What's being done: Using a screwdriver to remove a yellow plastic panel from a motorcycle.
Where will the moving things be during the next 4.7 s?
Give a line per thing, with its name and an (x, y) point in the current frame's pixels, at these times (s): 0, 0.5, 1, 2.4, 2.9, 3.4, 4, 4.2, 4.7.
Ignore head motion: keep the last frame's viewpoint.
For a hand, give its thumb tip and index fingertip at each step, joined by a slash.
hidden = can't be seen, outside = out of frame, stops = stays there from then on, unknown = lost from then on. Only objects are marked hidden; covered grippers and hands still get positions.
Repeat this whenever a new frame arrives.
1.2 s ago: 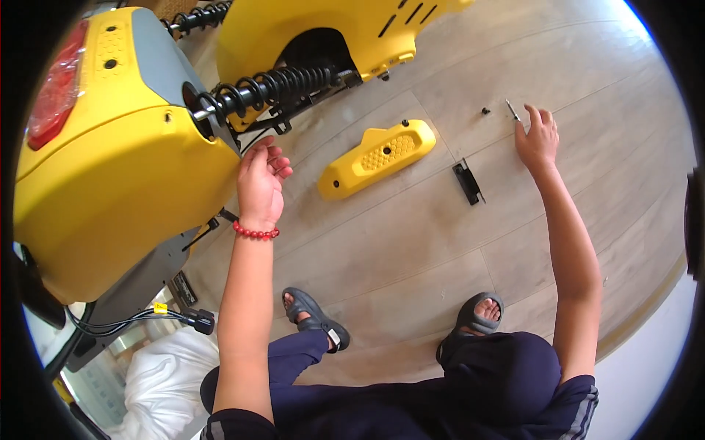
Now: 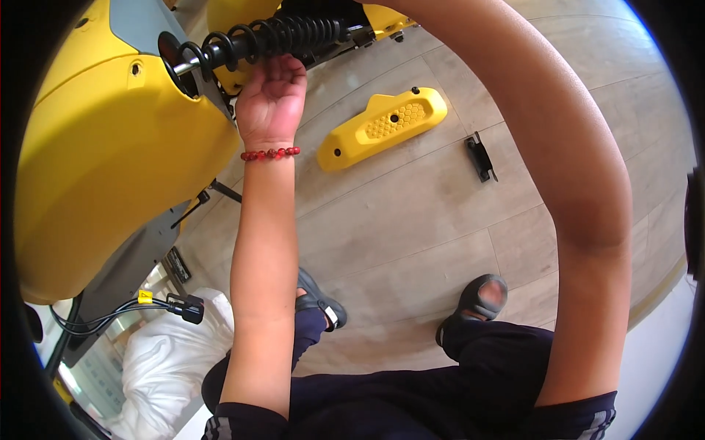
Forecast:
black-handled screwdriver: (536, 108) (536, 108) (536, 108) (278, 134) (268, 115) (269, 115) (267, 113) (267, 113) (299, 149)
left hand: (252, 69)/(260, 49) (272, 146)/(282, 129) (281, 166)/(292, 154) (259, 119)/(273, 109) (255, 107)/(269, 96) (254, 103)/(269, 93) (255, 108)/(274, 96) (256, 110)/(274, 99) (288, 143)/(300, 136)

